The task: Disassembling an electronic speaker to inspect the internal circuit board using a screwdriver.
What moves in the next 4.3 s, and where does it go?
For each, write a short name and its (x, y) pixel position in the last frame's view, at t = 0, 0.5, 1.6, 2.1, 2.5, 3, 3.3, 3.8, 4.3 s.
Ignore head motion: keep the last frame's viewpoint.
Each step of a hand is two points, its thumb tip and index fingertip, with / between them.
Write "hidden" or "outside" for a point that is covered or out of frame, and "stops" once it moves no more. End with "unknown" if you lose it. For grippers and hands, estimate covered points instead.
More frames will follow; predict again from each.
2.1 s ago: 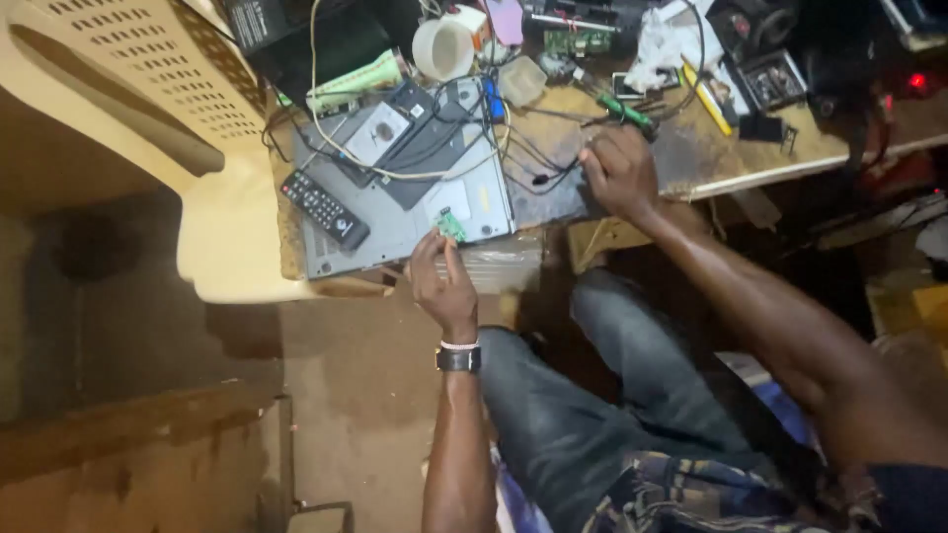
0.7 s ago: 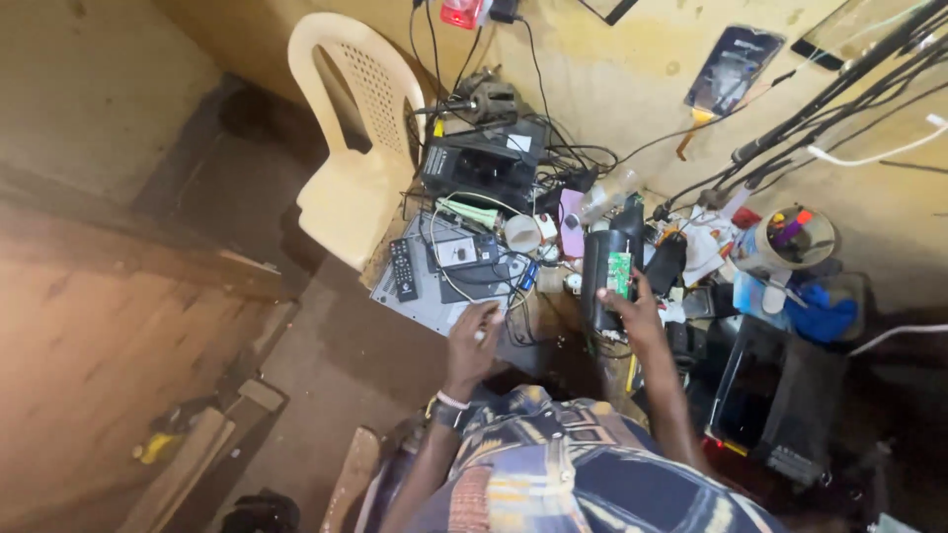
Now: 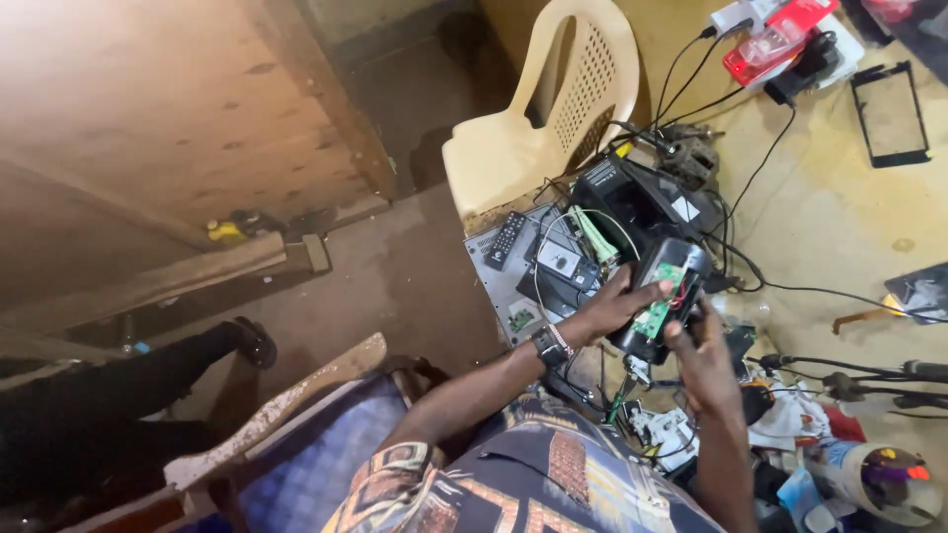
black cylindrical speaker with exposed green circuit board: (662, 299) (744, 287) (899, 317) outside outside outside outside outside outside
left hand: (686, 277)/(669, 266) (722, 246)/(738, 229) (868, 329)/(848, 305) outside outside outside outside outside outside
right hand: (678, 325)/(704, 293) (735, 304)/(768, 288) (872, 341)/(859, 325) outside outside outside outside outside outside

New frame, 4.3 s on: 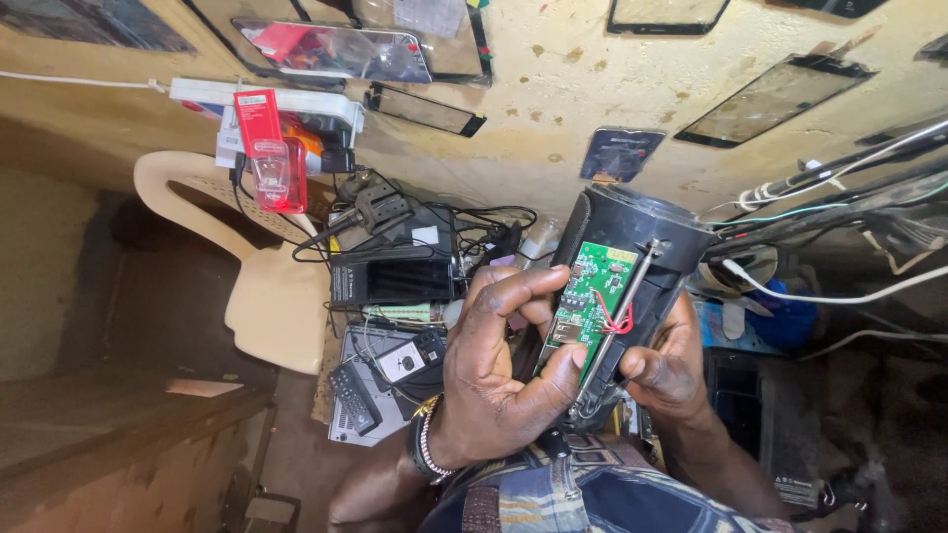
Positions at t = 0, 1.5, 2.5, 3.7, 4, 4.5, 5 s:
black cylindrical speaker with exposed green circuit board: (622, 303) (630, 301) (625, 298) (595, 302) (595, 304) (601, 303) (590, 299)
left hand: (575, 345)/(558, 272) (551, 364)/(556, 275) (560, 378)/(563, 369) (541, 387)/(526, 368) (538, 378)/(525, 365) (541, 382)/(533, 371) (527, 382)/(521, 365)
right hand: (628, 359)/(614, 261) (640, 340)/(626, 255) (627, 343)/(619, 251) (603, 343)/(595, 255) (592, 337)/(598, 254) (592, 348)/(613, 256) (594, 348)/(605, 256)

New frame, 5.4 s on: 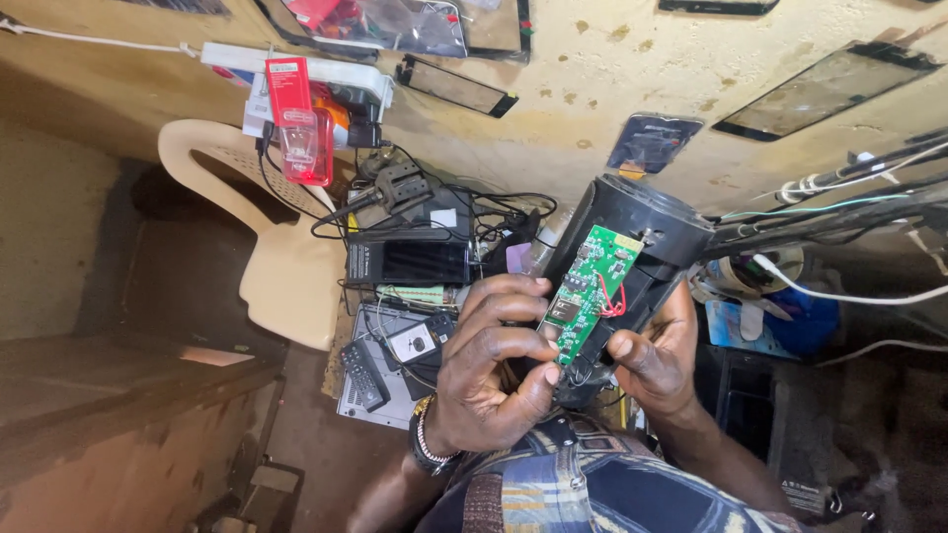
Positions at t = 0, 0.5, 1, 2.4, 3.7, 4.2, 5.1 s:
black cylindrical speaker with exposed green circuit board: (618, 286) (614, 289) (621, 304) (623, 317) (610, 313) stops
left hand: (552, 365)/(551, 350) (556, 372)/(554, 354) (563, 392)/(560, 372) (572, 410)/(570, 390) (562, 406)/(537, 348) (564, 409)/(537, 338) (556, 384)/(532, 326)
right hand: (619, 337)/(632, 247) (618, 342)/(627, 253) (626, 356)/(633, 261) (631, 366)/(634, 274) (621, 360)/(621, 268) (621, 361)/(616, 267) (618, 346)/(621, 271)

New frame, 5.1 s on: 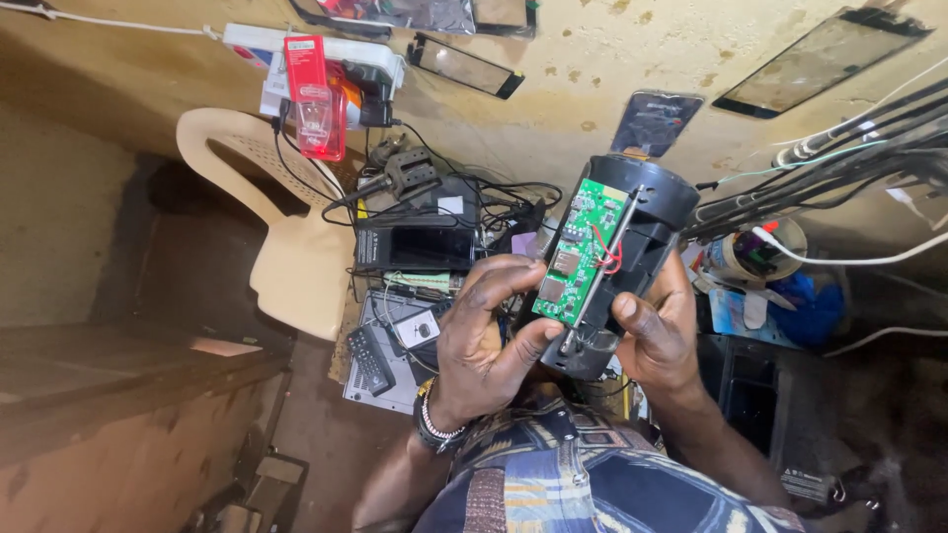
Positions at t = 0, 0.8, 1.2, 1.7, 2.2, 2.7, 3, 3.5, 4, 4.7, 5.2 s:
black cylindrical speaker with exposed green circuit board: (612, 262) (585, 253) (565, 262) (552, 278) (543, 291) (497, 341) (491, 397) (441, 471) (462, 504) outside (396, 502)
left hand: (557, 323)/(535, 266) (529, 282)/(512, 232) (517, 293)/(487, 249) (537, 330)/(493, 290) (525, 331)/(482, 304) (466, 373)/(439, 345) (460, 418)/(431, 393) (415, 502)/(384, 474) outside/(397, 509) outside outside/(331, 527)
right hand: (618, 292)/(622, 225) (574, 286)/(604, 215) (555, 293)/(584, 231) (546, 305)/(574, 249) (544, 316)/(549, 273) (530, 388)/(522, 323) (546, 359)/(549, 354) (567, 405)/(574, 408) (594, 412)/(594, 407) (587, 379)/(595, 377) (540, 416)/(531, 402)

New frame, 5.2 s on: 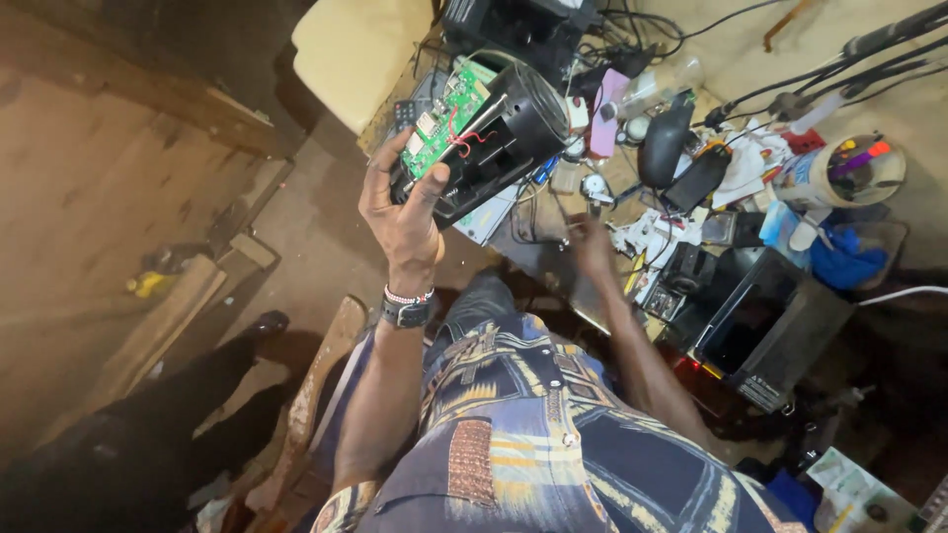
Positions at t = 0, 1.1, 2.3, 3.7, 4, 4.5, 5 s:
black cylindrical speaker with exposed green circuit board: (481, 139) outside outside outside outside outside outside
black metal tweezers: (578, 225) (762, 172) outside outside outside outside outside
left hand: (446, 166)/(404, 137) outside outside outside outside outside outside
right hand: (569, 235)/(565, 221) (738, 173)/(740, 166) outside outside outside outside outside

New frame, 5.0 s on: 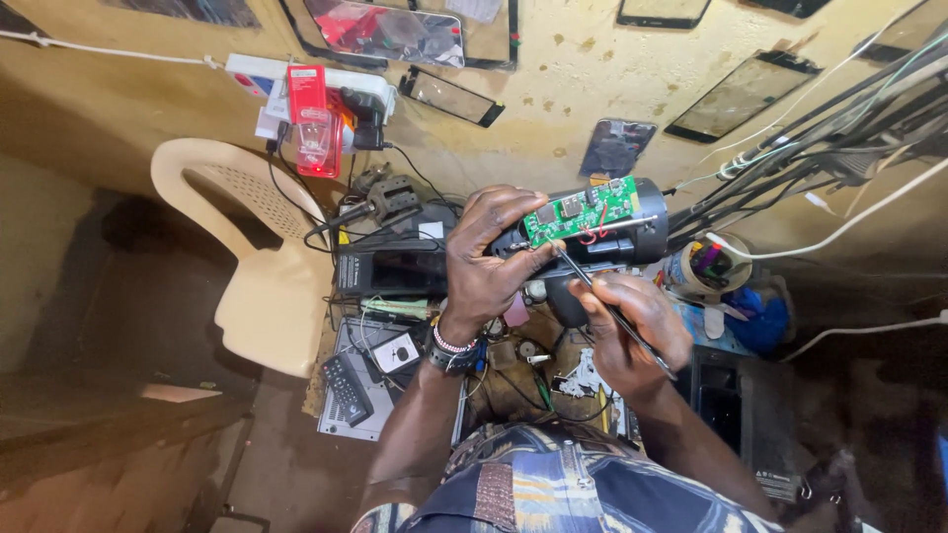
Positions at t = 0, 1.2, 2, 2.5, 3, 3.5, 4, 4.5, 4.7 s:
black cylindrical speaker with exposed green circuit board: (588, 225) (580, 234) (577, 238) (574, 236) stops
black metal tweezers: (616, 314) (677, 291) (671, 300) (669, 299) (679, 304) (674, 301) (664, 294) (667, 301) (674, 309)
left hand: (563, 245)/(543, 199) (561, 254)/(537, 209) (555, 257)/(530, 214) stops
right hand: (583, 295)/(594, 289) (654, 274)/(671, 269) (652, 286)/(668, 282) (650, 282)/(663, 279) (661, 284)/(672, 285) (651, 283)/(668, 281) (643, 275)/(659, 274) (649, 283)/(662, 282) (657, 293)/(669, 293)

